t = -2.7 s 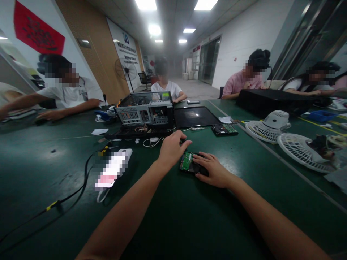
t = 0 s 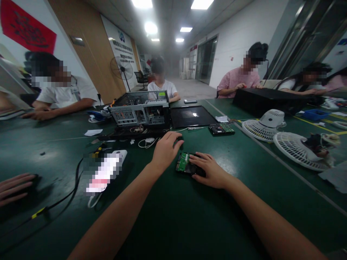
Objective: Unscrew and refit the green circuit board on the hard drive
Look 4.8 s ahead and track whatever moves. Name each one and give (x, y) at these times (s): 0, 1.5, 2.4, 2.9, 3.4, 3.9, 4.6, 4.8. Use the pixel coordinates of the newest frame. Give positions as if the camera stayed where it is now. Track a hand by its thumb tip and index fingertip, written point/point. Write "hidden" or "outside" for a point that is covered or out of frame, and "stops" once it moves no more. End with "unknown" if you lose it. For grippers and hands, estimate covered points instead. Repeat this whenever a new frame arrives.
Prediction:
hard drive with green circuit board: (190, 164) (190, 164) (192, 168) (195, 168) (193, 171) stops
small black screwdriver: (178, 139) (178, 140) (182, 143) (184, 145) (185, 145) (182, 148) stops
left hand: (182, 141)/(183, 136) (183, 142)/(183, 137) (185, 145)/(189, 139) (190, 149)/(188, 140) (188, 149)/(189, 142) (187, 147)/(187, 139) (180, 143)/(181, 135) (180, 142)/(180, 135)
right hand: (195, 177)/(188, 160) (196, 176)/(186, 166) (195, 178)/(191, 168) (194, 171)/(191, 167) (235, 151)/(233, 151) (230, 150)/(230, 151) (186, 157)/(186, 158) (186, 156)/(186, 157)

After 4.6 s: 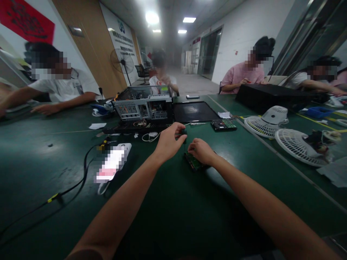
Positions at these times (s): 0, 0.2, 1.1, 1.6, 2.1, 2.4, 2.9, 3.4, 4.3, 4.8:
hard drive with green circuit board: (198, 162) (198, 162) (198, 162) (200, 157) stops
left hand: (185, 136)/(186, 129) (184, 136)/(185, 128) (185, 136)/(186, 129) (186, 137)/(187, 129) (189, 139)/(190, 131) (189, 138)/(189, 131) (188, 138)/(190, 131) (188, 138)/(190, 131) (188, 138)/(193, 133) (188, 137)/(190, 133)
right hand: (190, 151)/(189, 151) (189, 150)/(189, 150) (190, 150)/(189, 151) (205, 148)/(209, 143) (199, 153)/(208, 144) (198, 154)/(208, 144) (198, 154)/(207, 145) (199, 154)/(207, 145) (198, 156)/(206, 145) (197, 160)/(205, 145)

